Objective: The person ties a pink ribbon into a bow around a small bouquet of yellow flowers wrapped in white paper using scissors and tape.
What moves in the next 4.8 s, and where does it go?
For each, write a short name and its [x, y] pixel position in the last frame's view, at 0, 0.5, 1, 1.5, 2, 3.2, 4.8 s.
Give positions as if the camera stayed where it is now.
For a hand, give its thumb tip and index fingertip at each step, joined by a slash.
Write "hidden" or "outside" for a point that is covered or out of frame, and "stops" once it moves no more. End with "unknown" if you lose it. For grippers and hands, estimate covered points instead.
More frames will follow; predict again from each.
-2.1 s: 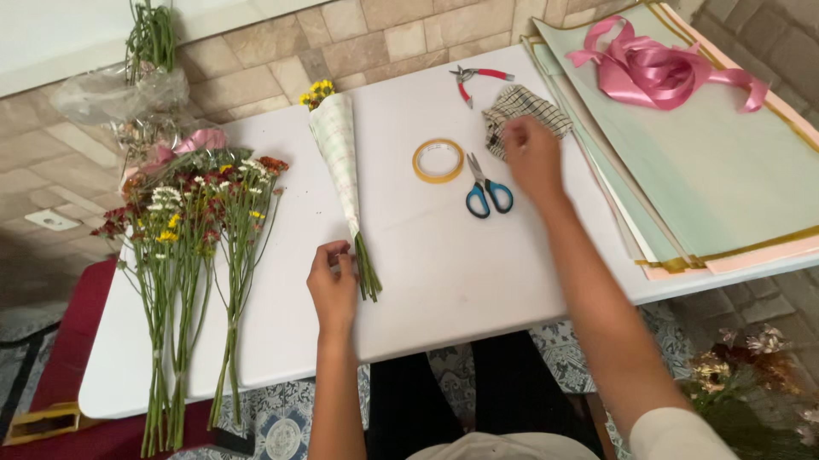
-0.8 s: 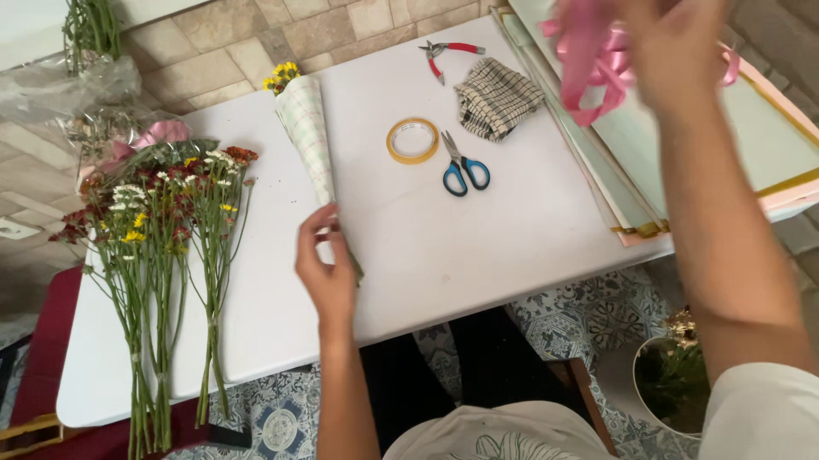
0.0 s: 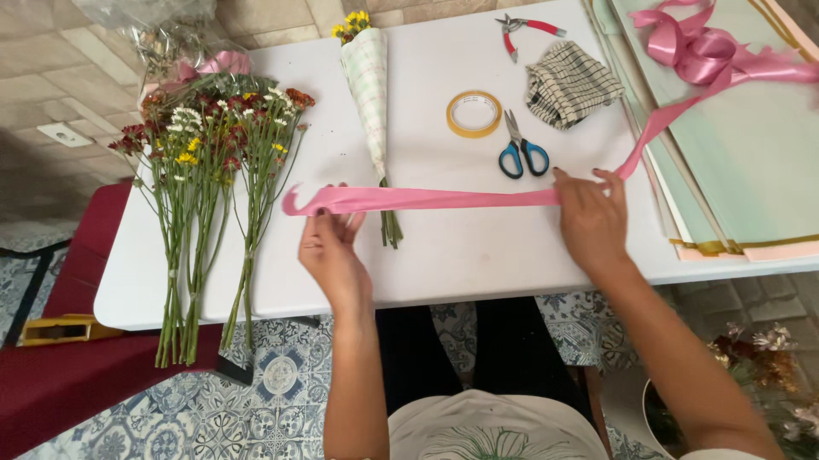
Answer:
pink satin ribbon: [473, 198] [472, 189] [472, 180] [471, 182] [477, 180] [449, 116] [526, 6]
left hand: [326, 212]/[326, 193] [224, 237]/[225, 218] [268, 226]/[271, 214] [307, 219]/[300, 207] [327, 219]/[313, 204] [394, 135]/[398, 143] outside
right hand: [562, 186]/[559, 181] [675, 138]/[675, 120] [649, 175]/[708, 129] [590, 335]/[602, 312] [581, 346]/[590, 325] [533, 90]/[514, 83] outside/[615, 10]

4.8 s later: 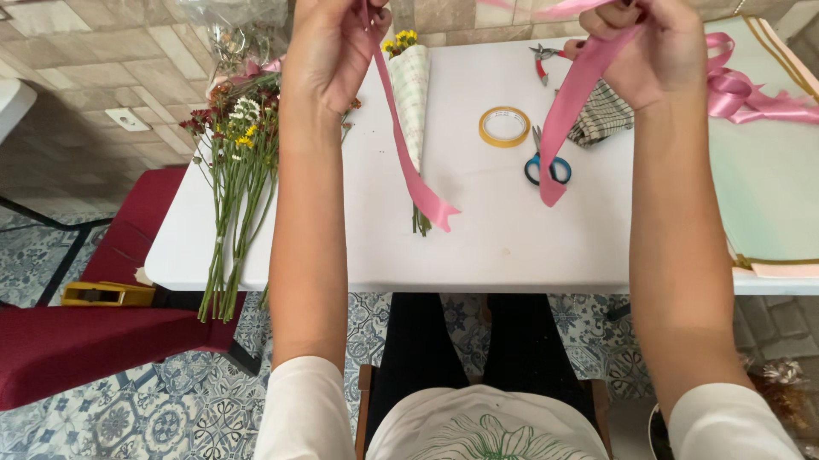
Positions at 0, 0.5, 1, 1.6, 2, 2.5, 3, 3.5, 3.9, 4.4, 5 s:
pink satin ribbon: [576, 10] outside outside [497, 51] [493, 125] [489, 108] [490, 129] [491, 114] [472, 117] [479, 122] [488, 115]

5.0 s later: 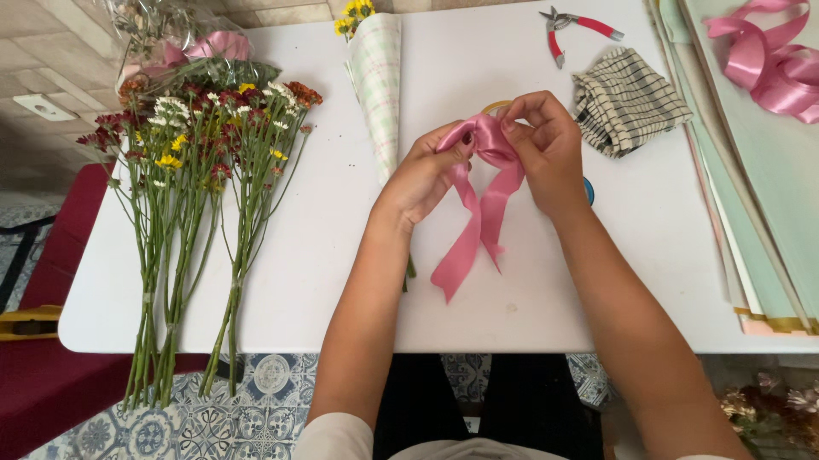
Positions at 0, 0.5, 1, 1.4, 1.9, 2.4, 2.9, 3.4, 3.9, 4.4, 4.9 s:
pink satin ribbon: [486, 143] [478, 143] [467, 137] [506, 127] [518, 132] [500, 121] [485, 104] [474, 111] [480, 136] [422, 102] [398, 179]
left hand: [476, 144]/[482, 136] [468, 143]/[478, 143] [447, 121]/[463, 128] [452, 176]/[478, 156] [430, 126]/[431, 45] [454, 101]/[461, 100] [396, 95]/[407, 101] [395, 90]/[408, 107] [392, 97]/[406, 120] [275, 84]/[292, 64] [337, 187]/[322, 180]
right hand: [505, 123]/[512, 120] [491, 134]/[499, 123] [494, 131]/[487, 123] [572, 89]/[563, 98] [584, 97]/[576, 99] [575, 98]/[565, 95] [601, 84]/[582, 86] [572, 97]/[558, 81] [608, 84]/[589, 116] [584, 48]/[569, 80] [455, 146]/[453, 149]

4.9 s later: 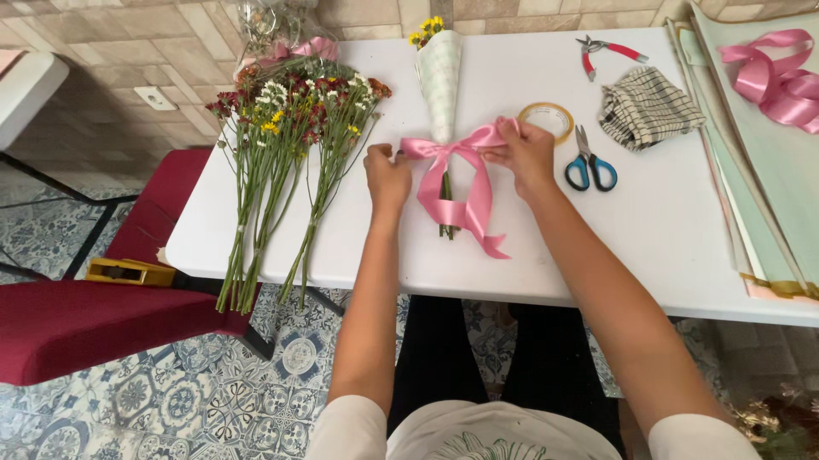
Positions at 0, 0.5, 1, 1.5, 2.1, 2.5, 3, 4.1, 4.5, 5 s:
pink satin ribbon: [450, 149] [452, 146] [492, 125] [486, 140] [485, 125] [493, 107] [494, 107] [514, 54] outside outside
yellow flower bouquet wrapped in white paper: [443, 112] [446, 107] [503, 76] [486, 88] [477, 75] [498, 50] [513, 52] [517, 29] [516, 3] [518, 30]
left hand: [400, 155]/[388, 150] [454, 179]/[428, 165] [496, 165]/[479, 156] [492, 154]/[477, 150] [481, 131]/[473, 130] [492, 116]/[484, 102] [487, 115]/[488, 102] [521, 150]/[513, 99] [510, 145]/[510, 120] [485, 120]/[498, 93]
right hand: [501, 120]/[498, 126] [458, 148]/[469, 148] [496, 125]/[506, 122] [487, 139]/[497, 135] [478, 122]/[496, 120] [500, 104]/[516, 111] [501, 105]/[511, 109] [521, 51]/[534, 55] outside outside

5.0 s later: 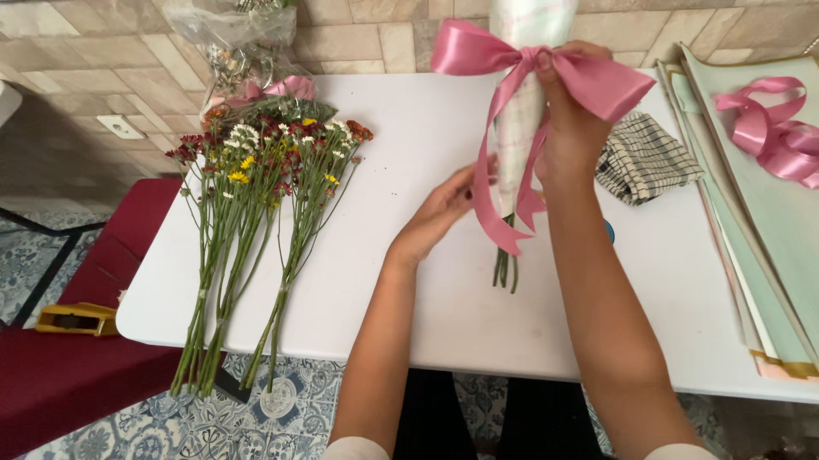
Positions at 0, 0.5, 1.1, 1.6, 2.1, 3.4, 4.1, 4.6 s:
pink satin ribbon: [530, 57] [470, 163] [463, 164] [465, 181] [460, 183] [477, 190] stops
yellow flower bouquet wrapped in white paper: [520, 109] [469, 191] [460, 193] [462, 212] [459, 214] [474, 227] stops
roll of clear yellowish tape: [534, 198] [534, 198] [534, 198] [535, 183] [536, 172] [473, 181] [513, 154] [514, 151]
left hand: [480, 194]/[493, 158] [470, 167]/[454, 153] [462, 167]/[444, 157] [468, 183]/[455, 179] [458, 185]/[425, 176] [456, 187]/[456, 133] [469, 172]/[464, 147] [473, 168]/[465, 151]
right hand: [539, 58]/[566, 55] [468, 162]/[490, 155] [488, 159]/[489, 152] [512, 162]/[511, 155] [535, 192]/[539, 175] [486, 211]/[483, 204] [529, 188]/[524, 175] [543, 177]/[533, 166]

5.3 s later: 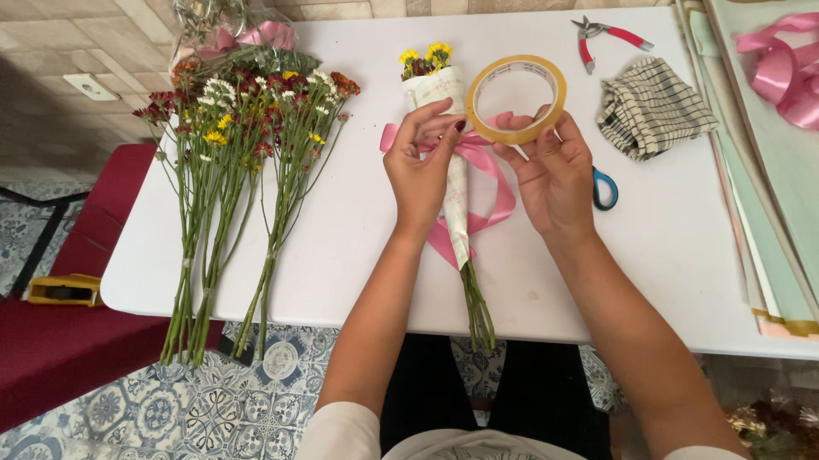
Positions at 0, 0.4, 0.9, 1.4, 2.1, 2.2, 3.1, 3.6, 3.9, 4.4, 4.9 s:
roll of clear yellowish tape: [516, 98] [537, 87] [562, 93] [589, 95] [542, 104] [542, 103] [572, 126] [564, 134] [563, 128] [590, 128] [567, 133]
blue-handled scissors: [600, 184] [600, 184] [600, 184] [600, 184] [627, 193] [637, 193] outside [781, 150] [773, 157] [791, 156] [798, 152]
left hand: [461, 124]/[449, 102] [480, 129]/[462, 104] [494, 140]/[477, 126] [546, 85]/[563, 59] [515, 35]/[565, 13] [519, 29]/outside [556, 54]/[594, 38] [575, 74]/[616, 48] [539, 48]/[602, 29] [563, 67]/[630, 30] [568, 44]/[610, 44]
right hand: [549, 128]/[539, 117] [568, 117]/[557, 105] [583, 109]/[579, 99] [590, 106]/[594, 99] [565, 200]/[601, 173] [570, 200]/[621, 165] [592, 116]/[636, 104] [555, 123]/[590, 114] [558, 135]/[578, 115] [563, 126]/[583, 130] [589, 165]/[626, 127]

